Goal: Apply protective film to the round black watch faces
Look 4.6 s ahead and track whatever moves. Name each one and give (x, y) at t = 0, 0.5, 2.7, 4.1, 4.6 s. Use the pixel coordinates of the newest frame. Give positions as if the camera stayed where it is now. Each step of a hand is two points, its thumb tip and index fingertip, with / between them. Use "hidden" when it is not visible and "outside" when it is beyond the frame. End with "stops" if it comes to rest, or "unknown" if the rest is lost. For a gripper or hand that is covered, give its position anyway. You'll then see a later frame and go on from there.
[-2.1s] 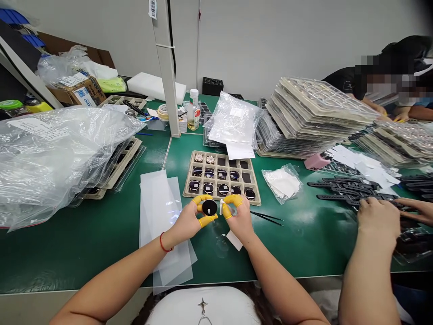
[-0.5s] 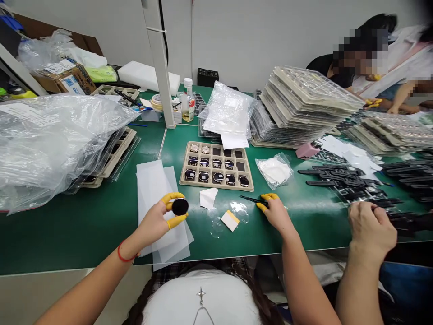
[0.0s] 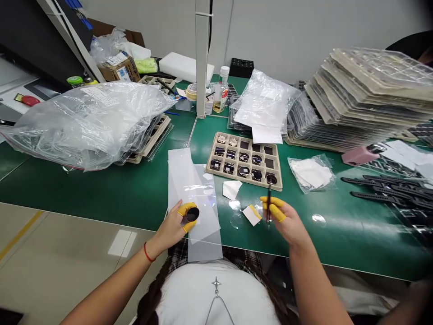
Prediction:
round black watch face: (192, 214) (205, 171) stops
black tweezers: (269, 204) (228, 180) (241, 182) (223, 172) (260, 167)
left hand: (193, 220)/(197, 209) (206, 178)/(208, 167) (212, 178)/(210, 169) (205, 179)/(210, 170) (208, 179)/(209, 167)
right hand: (269, 206)/(261, 201) (222, 182)/(223, 179) (228, 181)/(229, 184) (218, 174)/(220, 178) (246, 168)/(245, 173)

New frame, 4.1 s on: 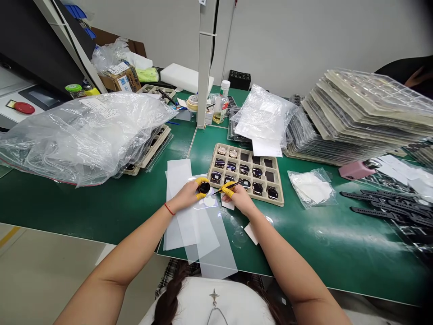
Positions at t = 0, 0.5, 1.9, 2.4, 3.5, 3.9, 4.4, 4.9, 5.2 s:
round black watch face: (204, 188) (205, 186) (226, 225) (227, 226) (238, 236) stops
black tweezers: (225, 188) (264, 188) (274, 209) (273, 209) (281, 216) (288, 227) stops
white and yellow squeegee card: (251, 234) (251, 234) (251, 234) (251, 234) (251, 234) (252, 230) (241, 233) (242, 226) (242, 231)
left hand: (206, 193)/(210, 184) (209, 194)/(210, 181) (229, 235)/(233, 220) (229, 237)/(232, 220) (236, 246)/(241, 228) (232, 243)/(240, 224) stops
right hand: (220, 188)/(221, 192) (251, 187)/(249, 191) (264, 210)/(260, 215) (262, 210)/(257, 213) (285, 222)/(281, 214) (255, 235)/(251, 230) (246, 230)/(243, 232) (247, 227)/(244, 231) (247, 231)/(244, 232)

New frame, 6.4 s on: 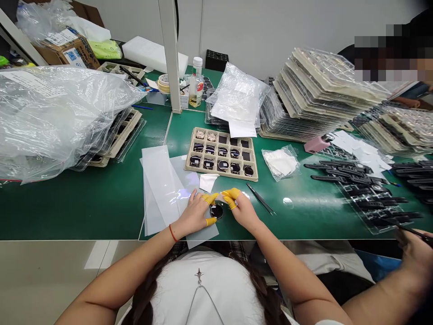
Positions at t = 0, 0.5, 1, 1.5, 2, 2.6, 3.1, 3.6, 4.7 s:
white and yellow squeegee card: (222, 197) (213, 222) (219, 220) (222, 212) (225, 210) (232, 203) (231, 205) (231, 206) (232, 198)
right hand: (224, 199)/(219, 198) (219, 224)/(211, 220) (226, 222)/(216, 218) (229, 211)/(226, 214) (232, 211)/(230, 219) (235, 202)/(234, 208) (233, 206)/(230, 210) (232, 208)/(230, 212) (231, 200)/(230, 191)

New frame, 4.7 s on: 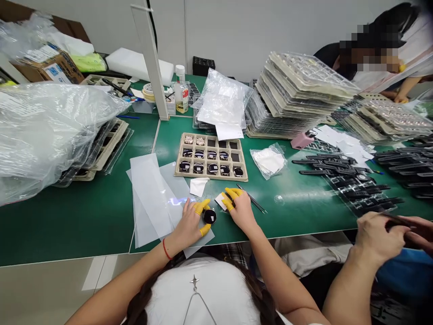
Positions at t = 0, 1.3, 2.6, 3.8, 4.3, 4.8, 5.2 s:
round black watch face: (209, 216) (236, 157) stops
round black watch face: (200, 141) (196, 139) (185, 210) (185, 208) (178, 213) (192, 218) (194, 214)
small white wiping cloth: (198, 186) (198, 186) (198, 186) (197, 218) (198, 218) (198, 211) (207, 198)
left hand: (208, 222)/(211, 203) (177, 209)/(184, 199) (192, 218)/(189, 199) (188, 216)/(185, 201) (183, 221)/(179, 203) (195, 228)/(196, 209) (198, 222)/(195, 205)
right hand: (222, 203)/(220, 194) (189, 139)/(191, 134) (208, 202)/(204, 201) (200, 205)/(196, 202) (200, 222)/(197, 215) (189, 216)/(188, 217) (206, 196)/(206, 195)

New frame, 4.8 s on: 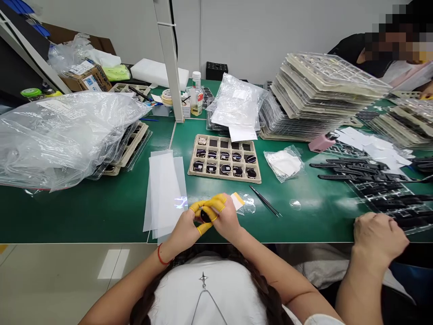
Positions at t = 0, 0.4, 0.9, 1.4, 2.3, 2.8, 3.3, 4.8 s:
round black watch face: (206, 215) (208, 211) (208, 212) (204, 206) (164, 194) (173, 174) (174, 174) (201, 205)
black tweezers: (266, 201) (266, 201) (266, 201) (266, 201) (255, 185) (191, 176) (191, 175) (241, 184)
small white wiping cloth: (212, 209) (221, 197) (208, 202) (212, 200) (222, 184) stops
left hand: (209, 224)/(210, 207) (212, 219)/(209, 203) (211, 220)/(211, 204) (210, 216)/(208, 200) (168, 200)/(166, 187) (176, 179)/(177, 169) (176, 179)/(177, 169) (204, 214)/(206, 198)
right hand: (204, 212)/(202, 213) (220, 195)/(219, 194) (208, 210)/(205, 211) (213, 203)/(212, 205) (238, 189)/(238, 185) (181, 180)/(184, 179) (183, 179)/(185, 180) (223, 187)/(221, 185)

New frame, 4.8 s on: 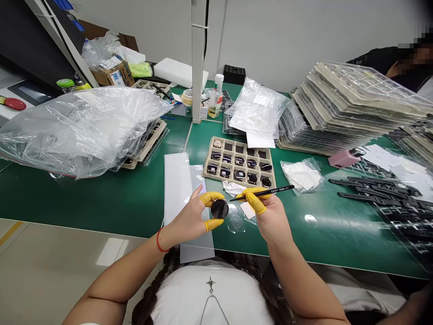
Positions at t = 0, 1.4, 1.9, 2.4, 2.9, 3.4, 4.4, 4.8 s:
round black watch face: (219, 209) (231, 227) (225, 225) (226, 225) (229, 227) stops
black tweezers: (262, 193) (280, 211) stops
white and yellow squeegee card: (248, 209) (249, 206) (230, 227) (229, 226) (232, 224) (232, 215) (234, 237) (239, 242)
left hand: (221, 219)/(225, 203) (227, 232)/(233, 216) (225, 232)/(231, 215) (225, 233)/(229, 212) (227, 232)/(230, 206) (227, 233)/(230, 213) (227, 234)/(233, 220) (227, 233)/(233, 220)
right hand: (246, 194)/(243, 192) (248, 212)/(253, 207) (235, 226)/(235, 230) (234, 223)/(234, 227) (234, 220)/(232, 221) (235, 217)/(228, 217) (242, 236)/(231, 232) (246, 239)/(235, 239)

